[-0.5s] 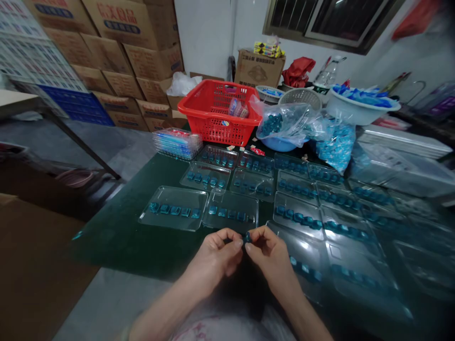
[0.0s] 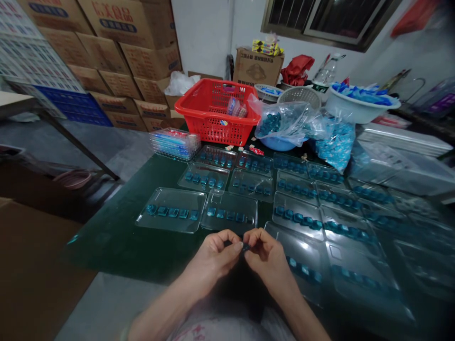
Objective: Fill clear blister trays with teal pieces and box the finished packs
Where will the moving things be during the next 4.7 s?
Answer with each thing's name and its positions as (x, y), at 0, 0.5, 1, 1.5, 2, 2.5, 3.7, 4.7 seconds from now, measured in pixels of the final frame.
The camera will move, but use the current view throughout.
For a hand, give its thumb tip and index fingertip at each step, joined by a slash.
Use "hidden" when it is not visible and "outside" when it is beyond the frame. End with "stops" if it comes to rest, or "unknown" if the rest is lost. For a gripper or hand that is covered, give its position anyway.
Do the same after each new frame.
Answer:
small teal piece: (245, 247) (245, 244) (249, 243) (253, 237) (251, 219) (248, 217) (252, 220) (252, 220)
left hand: (243, 241)/(239, 249) (244, 233)/(237, 243) (250, 237)/(241, 240) (247, 229)/(243, 230) (207, 212)/(205, 211) (199, 210)/(195, 208) (233, 190)/(231, 192) (238, 184)/(232, 193)
right hand: (247, 254)/(252, 249) (249, 245)/(251, 241) (254, 251)/(247, 240) (256, 240)/(253, 235) (250, 221)/(248, 220) (253, 219)/(249, 222) (276, 265)/(265, 256) (274, 267)/(264, 256)

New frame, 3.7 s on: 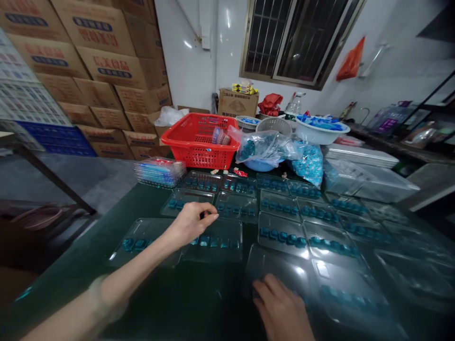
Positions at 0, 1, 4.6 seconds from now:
clear blister tray with teal pieces: (145, 241) (145, 241) (136, 246)
left hand: (217, 215)/(215, 217) (220, 209)/(215, 218) (126, 261)/(127, 231)

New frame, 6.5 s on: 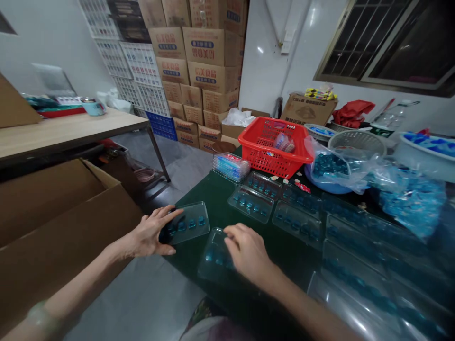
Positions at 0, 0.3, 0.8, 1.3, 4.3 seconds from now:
clear blister tray with teal pieces: (185, 223) (181, 225) (177, 229) (171, 230) (251, 232)
blister pack with blue pen and red card: (232, 163) (232, 163) (232, 163) (232, 163) (194, 207)
left hand: (172, 242)/(183, 210) (163, 245)/(179, 210) (157, 248)/(172, 215) (153, 251)/(164, 214) (201, 222)/(204, 213)
right hand: (230, 240)/(225, 236) (236, 235)/(232, 225) (271, 289)/(260, 265) (200, 219)/(200, 218) (283, 233)/(277, 243)

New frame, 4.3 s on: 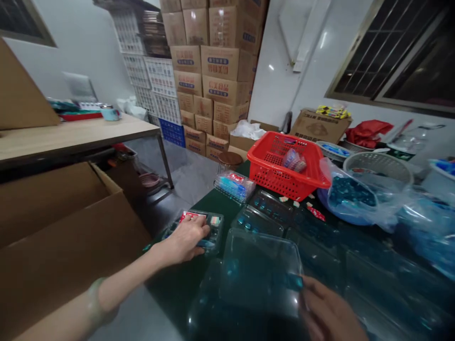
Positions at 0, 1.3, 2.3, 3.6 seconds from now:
clear blister tray with teal pieces: (260, 275) (156, 218) (199, 227) (205, 234)
blister pack with blue pen and red card: (196, 230) (196, 240) (196, 240) (205, 238)
left hand: (202, 250)/(206, 239) (123, 209)/(168, 197) (206, 242)/(214, 213) (209, 265)/(219, 223)
right hand: (302, 284)/(292, 294) outside/(192, 332) (230, 337)/(216, 336) (230, 335)/(217, 334)

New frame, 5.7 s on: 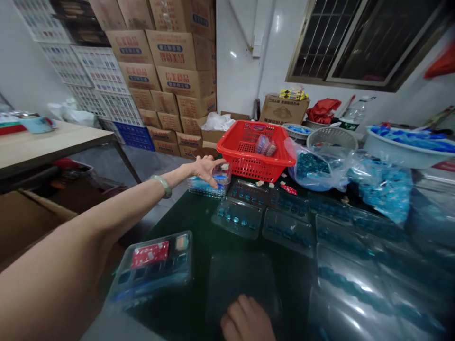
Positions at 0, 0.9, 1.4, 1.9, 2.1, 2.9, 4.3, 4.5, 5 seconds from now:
clear blister tray with teal pieces: (242, 287) (248, 265) (268, 252) (239, 249) (225, 269) (213, 249) (214, 287) (158, 266) (149, 274)
blister pack with blue pen and red card: (210, 180) (174, 278) outside outside outside outside (215, 298) (158, 274) (149, 279)
left hand: (217, 187)/(225, 159) (173, 310)/(200, 238) outside/(261, 313) outside/(239, 239) outside/(224, 240) (176, 251)/(234, 222) (213, 336)/(231, 252) (171, 292)/(184, 230) (195, 218)/(192, 185)

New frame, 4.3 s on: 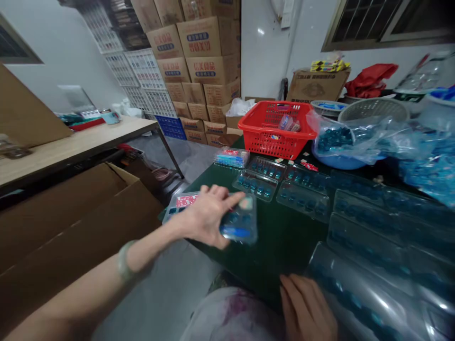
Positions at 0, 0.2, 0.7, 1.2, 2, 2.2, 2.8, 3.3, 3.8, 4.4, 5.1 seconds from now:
clear blister tray with teal pieces: (229, 215) (192, 203) (188, 205) stops
clear blister tray with teal pieces: (255, 185) (255, 185) (255, 185) (253, 184) (268, 189) (258, 190) (245, 191) (219, 192) (229, 188) (248, 200) (257, 244)
blister pack with blue pen and red card: (229, 219) (192, 206) (187, 208) stops
blister pack with blue pen and red card: (232, 156) (232, 156) (232, 156) (231, 155) (237, 191) (235, 251) (245, 255) (245, 255) (245, 255) (245, 255) (255, 248)
left hand: (227, 242)/(243, 197) (201, 220)/(209, 184) (217, 176)/(216, 152) (228, 165)/(237, 146) (229, 212)/(255, 170) (217, 279)/(256, 226) (239, 196)/(246, 195) (194, 194)/(228, 181) unknown
right hand: (285, 292)/(282, 279) (282, 288)/(278, 276) (272, 242)/(262, 233) (265, 206)/(256, 200) (266, 204)/(264, 210) (268, 205)/(268, 212) (258, 214)/(259, 223) (226, 215)/(225, 220) (228, 206)/(232, 213) (310, 214)/(300, 208) (314, 224)/(305, 215)

